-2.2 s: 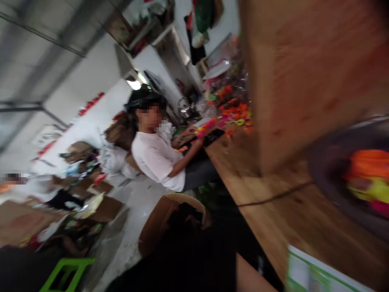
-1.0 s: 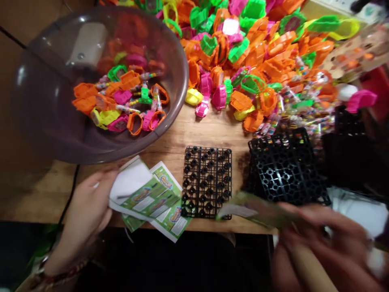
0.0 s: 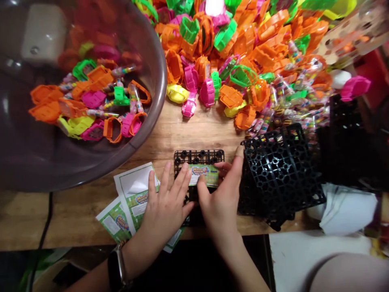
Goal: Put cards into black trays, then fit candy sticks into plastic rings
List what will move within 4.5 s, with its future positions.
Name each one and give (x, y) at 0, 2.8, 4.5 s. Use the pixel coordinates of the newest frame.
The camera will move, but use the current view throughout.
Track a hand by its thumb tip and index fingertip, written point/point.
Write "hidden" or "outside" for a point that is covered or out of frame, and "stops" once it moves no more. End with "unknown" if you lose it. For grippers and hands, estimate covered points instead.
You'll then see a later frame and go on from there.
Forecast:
white-backed sheet of green labels: (137, 193) (157, 269) (135, 273)

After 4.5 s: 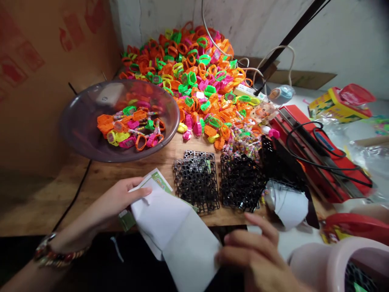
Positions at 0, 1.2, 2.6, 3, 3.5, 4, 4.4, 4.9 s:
green label sticker: (191, 251) (192, 173) (211, 165) (211, 165) (211, 165) (211, 165) hidden hidden
white-backed sheet of green labels: (157, 213) (148, 190) (148, 190) (148, 190) (150, 189) (152, 191) (149, 191) (146, 186)
black plastic lattice tray: (242, 182) (242, 182) (242, 182) (278, 177) (206, 174) (212, 178) stops
left hand: (157, 187)/(155, 189) (201, 215)/(206, 202) (195, 203)/(212, 195) (193, 194)/(211, 191) (160, 202)/(149, 189) (153, 202)/(155, 199) (154, 201)/(157, 193) (188, 188)/(191, 176)
right hand: (234, 272)/(221, 251) (198, 171)/(204, 145) (241, 205)/(248, 185) (274, 213)/(301, 200) (206, 200)/(198, 184) (233, 161)/(248, 129) (173, 192)/(160, 173) (226, 162)/(241, 136)

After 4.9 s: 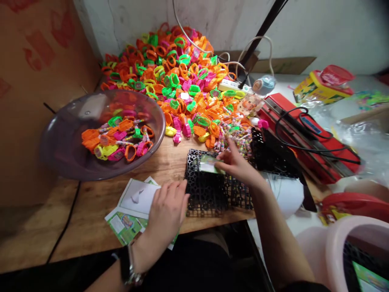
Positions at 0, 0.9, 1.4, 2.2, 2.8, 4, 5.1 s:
green label sticker: (211, 165) (202, 169) (203, 169) (206, 169) hidden hidden hidden
green label sticker: hidden hidden hidden hidden hidden (148, 185) (177, 210)
white-backed sheet of green labels: (139, 200) (139, 200) (139, 200) (139, 200) (145, 203) (293, 193) (297, 197)
white-backed sheet of green labels: (123, 226) (123, 226) (123, 226) (123, 226) (123, 226) (140, 208) (161, 226)
black plastic lattice tray: (239, 189) (239, 189) (239, 189) (244, 183) (204, 179) (207, 180) (207, 180)
left hand: (183, 195)/(184, 182) (205, 196)/(202, 170) (201, 196)/(201, 169) (188, 179)/(183, 161) (130, 203)/(119, 189) (134, 207)/(130, 196) (166, 222)/(180, 210)
right hand: (217, 164)/(230, 134) (207, 167)/(210, 135) (200, 177)/(214, 158) (255, 187)/(280, 180) (224, 186)/(240, 173) (289, 190)/(330, 178) (176, 213)/(194, 164)

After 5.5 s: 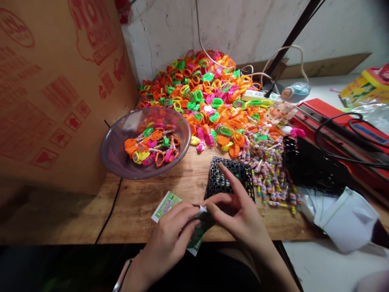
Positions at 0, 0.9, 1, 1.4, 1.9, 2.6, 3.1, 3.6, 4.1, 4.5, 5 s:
green label sticker: (202, 215) (278, 186) (221, 199) (234, 193) (234, 172) (232, 174) (230, 172) (230, 172) hidden hidden hidden
green label sticker: hidden hidden (172, 207) (172, 207) (172, 207) (172, 207) (165, 207) (173, 203) (186, 195) (203, 204) (191, 231)
white-backed sheet of green labels: (194, 225) (169, 205) (169, 207) (169, 207) (169, 207) (169, 207) (163, 210) (171, 206) (184, 200) (200, 201) (199, 213)
black plastic lattice tray: hidden hidden hidden (319, 159) (319, 159) (322, 160) (303, 157) (319, 159) (230, 189) (234, 191) (234, 191)
left hand: (197, 221)/(211, 213) (186, 211)/(180, 194) (193, 211)/(205, 199) (207, 186)/(226, 185) (236, 192)/(226, 167) (232, 192)/(219, 169) (159, 205)/(150, 194) unknown
right hand: (208, 205)/(220, 166) (267, 209)/(340, 197) (222, 224)/(242, 203) (245, 189)/(261, 165) (238, 170)/(253, 155) (280, 172)/(312, 158) (302, 165)/(316, 151) (361, 150)/(363, 135) (259, 200)/(269, 184) (224, 213)/(236, 194) (208, 243)/(192, 238)

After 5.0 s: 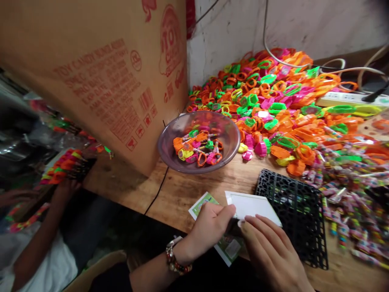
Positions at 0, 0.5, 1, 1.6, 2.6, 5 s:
green label sticker: (238, 226) (241, 242) outside (291, 183) (302, 186) (326, 215)
white-backed sheet of green labels: (250, 213) (248, 218) (211, 218) (205, 201) stops
left hand: (237, 204)/(223, 224) (234, 207)/(223, 229) (210, 187)/(208, 204) (295, 223)/(283, 203) (284, 225)/(279, 188) (270, 257)/(270, 263)
right hand: (254, 247)/(242, 232) (257, 261)/(239, 250) outside (281, 183)/(277, 143) (284, 201)/(306, 174) (263, 259)/(240, 227)

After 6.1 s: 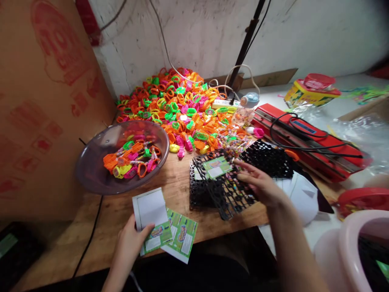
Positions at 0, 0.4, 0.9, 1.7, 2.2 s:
green label sticker: (216, 168) (205, 169) (205, 169) hidden hidden
white-backed sheet of green labels: (153, 219) (152, 217) (150, 208) (178, 205) (177, 207)
black plastic lattice tray: (225, 183) (207, 184) (207, 184) hidden hidden
black plastic lattice tray: (267, 159) (269, 155) (257, 175) (204, 188) (204, 188)
left hand: (151, 221)/(145, 216) (153, 212)/(152, 213) (149, 209)/(148, 209) (180, 205)/(180, 207) (177, 213)/(176, 216)
right hand: (235, 176)/(231, 164) (239, 166)/(254, 150) (273, 164)/(281, 132) (185, 240)/(165, 226) (184, 246)/(168, 230)

